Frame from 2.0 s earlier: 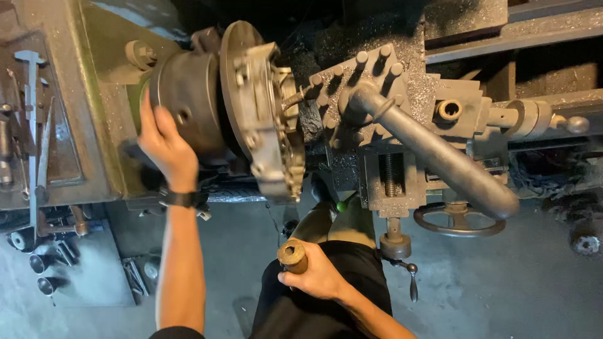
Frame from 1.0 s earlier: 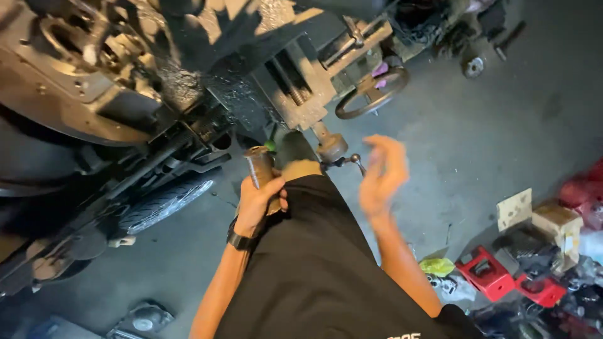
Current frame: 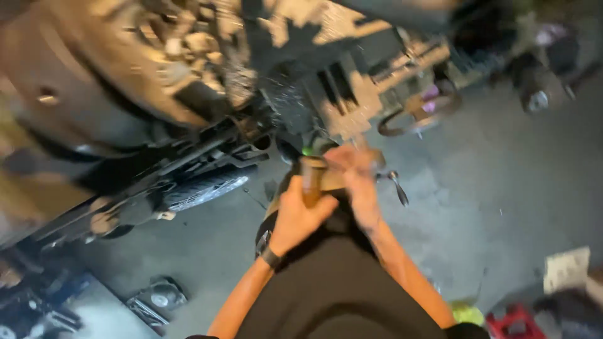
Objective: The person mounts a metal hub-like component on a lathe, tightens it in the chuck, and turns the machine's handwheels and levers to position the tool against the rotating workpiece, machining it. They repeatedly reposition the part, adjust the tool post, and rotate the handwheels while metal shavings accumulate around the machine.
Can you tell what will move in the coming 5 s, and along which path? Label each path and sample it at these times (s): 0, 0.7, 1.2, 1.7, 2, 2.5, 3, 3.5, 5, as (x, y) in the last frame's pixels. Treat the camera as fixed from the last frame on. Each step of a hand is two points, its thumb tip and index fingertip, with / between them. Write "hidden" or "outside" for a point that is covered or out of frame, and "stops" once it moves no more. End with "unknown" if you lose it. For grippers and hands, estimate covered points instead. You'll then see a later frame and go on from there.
brass cylindrical drift with a hole: (312, 183) (305, 172) (286, 171) (271, 193) (277, 189) (273, 191) (259, 209) (251, 197) outside
round steel lathe chuck: (61, 99) (96, 84) (97, 96) (98, 83) (72, 65) (84, 69) (82, 52) (78, 72) (208, 57)
aluminium engine casing on a round faceplate: (170, 57) (179, 47) (149, 41) (189, 70) (172, 39) (147, 3) (168, 37) (177, 43) hidden
left hand: (330, 201)/(315, 182) (30, 15)/(42, 42) (151, 151)/(135, 145) outside/(27, 27) (10, 60)/outside (22, 88)/outside (6, 14)/(8, 15) (34, 112)/outside (180, 109)/(186, 90)
right hand: (349, 174)/(346, 156) (293, 195)/(294, 184) (277, 195)/(278, 184) (268, 218)/(263, 204) (271, 214)/(269, 200) (267, 217)/(266, 203) (255, 234)/(247, 217) (247, 222)/(239, 205) outside

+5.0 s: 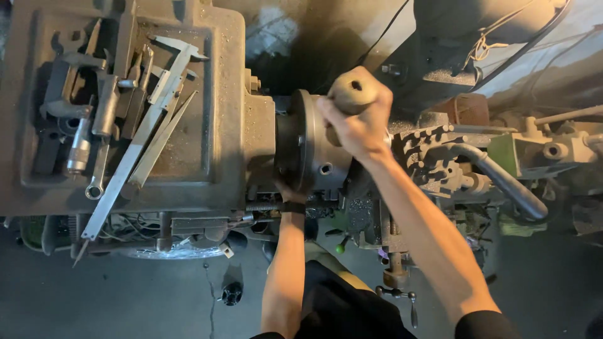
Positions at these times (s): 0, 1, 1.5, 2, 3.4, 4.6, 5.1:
brass cylindrical drift with a hole: (352, 96) (376, 260) (429, 289) (431, 303) (391, 287) (320, 114) (316, 123)
round steel lathe chuck: (318, 143) (336, 142) (285, 123) (240, 126) (296, 131) (312, 140) (302, 140)
aluminium engine casing on a round faceplate: hidden (425, 141) (404, 128) (355, 148) (425, 139) (396, 133) (392, 135)
left hand: (275, 163)/(293, 154) (342, 173)/(346, 170) (362, 96)/(351, 101) (302, 217)/(301, 216) (327, 125)/(319, 109) (261, 165)/(275, 151) (259, 165)/(276, 151)
right hand: (321, 99)/(334, 97) (356, 271)/(365, 262) (415, 301)/(419, 290) (422, 317)/(429, 305) (379, 306)/(384, 295) (291, 112)/(303, 113) (286, 125)/(298, 130)

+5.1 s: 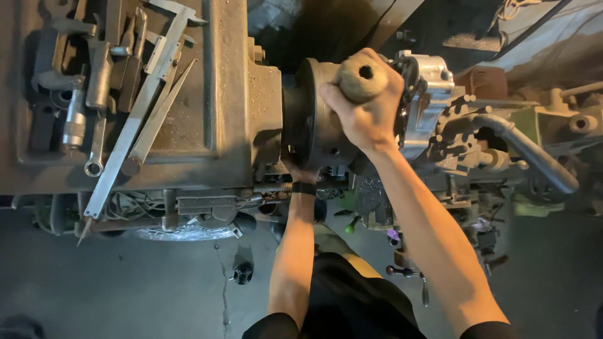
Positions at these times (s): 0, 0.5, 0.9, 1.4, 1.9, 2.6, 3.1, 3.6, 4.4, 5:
brass cylindrical drift with a hole: (360, 81) (391, 233) (431, 269) (441, 283) (410, 238) (401, 259) (420, 255) (422, 251) (412, 260) (403, 246)
round steel lathe chuck: (325, 115) (337, 108) (303, 119) (256, 106) (237, 148) (237, 148) (237, 148) (291, 127) (272, 111) (286, 111)
aluminium engine casing on a round faceplate: (424, 104) (457, 106) (405, 113) (371, 120) (373, 125) (373, 125) (373, 125) (358, 121) (338, 120) (352, 108)
left hand: (280, 141)/(297, 128) (323, 160)/(334, 151) (371, 80)/(360, 83) (313, 187)/(311, 174) (407, 262)/(397, 244) (409, 279)/(402, 270) (427, 272)/(414, 262) (338, 71)/(321, 65) (295, 182)/(283, 162) (314, 62)/(300, 70)
right hand: (327, 84)/(341, 89) (368, 246)/(375, 237) (414, 280)/(420, 272) (430, 300)/(434, 291) (432, 251)/(427, 232) (458, 265)/(461, 264) (454, 248)/(442, 243) (417, 249)/(409, 240) (406, 261)/(397, 258) (396, 240)/(389, 244)

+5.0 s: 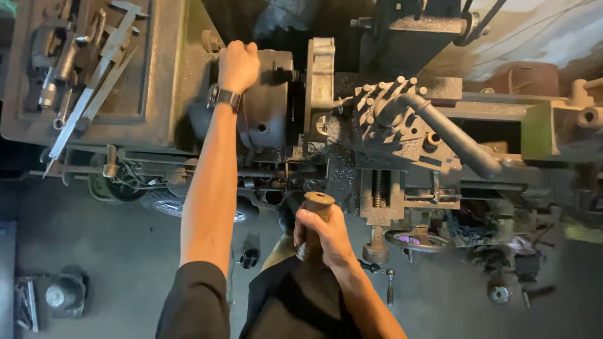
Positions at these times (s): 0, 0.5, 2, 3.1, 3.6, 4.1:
brass cylindrical drift with a hole: (314, 222) (434, 136) (411, 138) (289, 83) (214, 49) (247, 70)
round steel lathe chuck: (262, 101) (246, 99) (242, 111) (302, 122) (309, 122) (304, 120)
aluminium engine casing on a round faceplate: (320, 92) (306, 89) (305, 79) (363, 63) (388, 83) (378, 75)
left hand: (254, 47)/(247, 56) (242, 146)/(220, 132) (255, 52)/(241, 42) (264, 158)/(272, 145) (260, 149)/(273, 140) (257, 146)/(271, 138)
right hand: (302, 214)/(301, 220) (402, 150)/(424, 131) (404, 146)/(428, 135) (271, 85)/(282, 71) (192, 50)/(198, 45) (227, 81)/(235, 76)

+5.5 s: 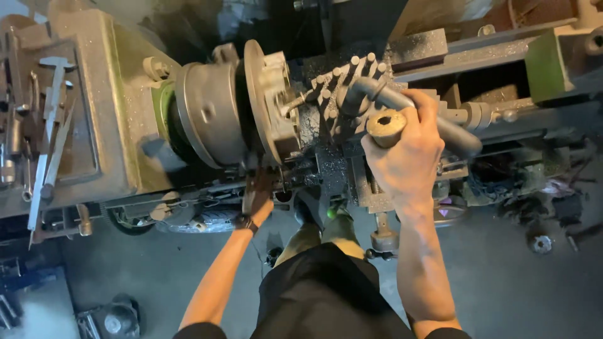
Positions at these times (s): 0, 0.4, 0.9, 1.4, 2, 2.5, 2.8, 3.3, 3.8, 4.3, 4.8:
brass cylindrical drift with a hole: (386, 129) (392, 191) (358, 230) (360, 247) (369, 243) (341, 128) (340, 123) (344, 123) (347, 124) stops
round steel lathe chuck: (211, 115) (225, 131) (225, 131) (225, 131) (225, 131) (214, 113) (217, 107) (213, 113) (212, 110) (196, 118) (198, 119)
aluminium engine casing on a round faceplate: (274, 102) (261, 111) (261, 111) (261, 111) (261, 111) (262, 106) (266, 103) (268, 107) (265, 85) (256, 121) (263, 109)
ball-ended metal crank handle: (383, 254) (383, 254) (390, 256) (387, 264) (370, 260) stops
left hand: (269, 191)/(272, 177) (348, 223)/(339, 186) (365, 249)/(359, 235) (364, 266)/(360, 256) (360, 264)/(356, 244) (190, 59)/(179, 62) (187, 63)/(187, 76) (218, 175)/(201, 163) (189, 55)/(183, 68) (215, 172)/(194, 164) (188, 65)/(185, 75)
right hand: (369, 130)/(391, 106) (366, 185)/(378, 172) (445, 255)/(449, 248) (442, 253)/(460, 253) (358, 229)/(359, 212) (327, 141)/(359, 94) (327, 138)/(364, 87) (330, 136)/(365, 86) (335, 133)/(370, 82) (334, 130)/(372, 78) (336, 127)/(376, 78)

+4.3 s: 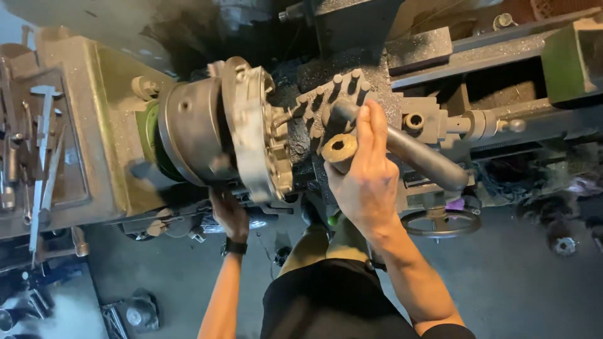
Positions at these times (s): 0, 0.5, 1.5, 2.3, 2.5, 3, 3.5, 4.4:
brass cylindrical drift with a hole: (340, 153) (344, 156) (345, 154) (351, 162) (348, 161) (352, 158) (351, 160) (344, 169)
round steel lathe chuck: (196, 130) (196, 132) (204, 133) (184, 131) (191, 136) (194, 128) (196, 136) (192, 142)
aluminium engine casing on a round faceplate: (257, 130) (261, 121) (261, 99) (257, 130) (259, 115) (258, 132) (264, 118) (243, 112)
left hand: (216, 187)/(195, 180) (179, 81)/(179, 90) (192, 76)/(186, 87) (223, 192)/(215, 184) (192, 195)/(173, 188) (170, 121)/(165, 117) (173, 141)/(148, 123) (178, 167)/(159, 154)
right hand: (328, 158)/(366, 107) (329, 156)/(371, 107) (333, 157)/(366, 106) (336, 165)/(370, 113) (337, 160)/(372, 112) (341, 154)/(373, 108) (336, 161)/(372, 110) (334, 160)/(361, 121)

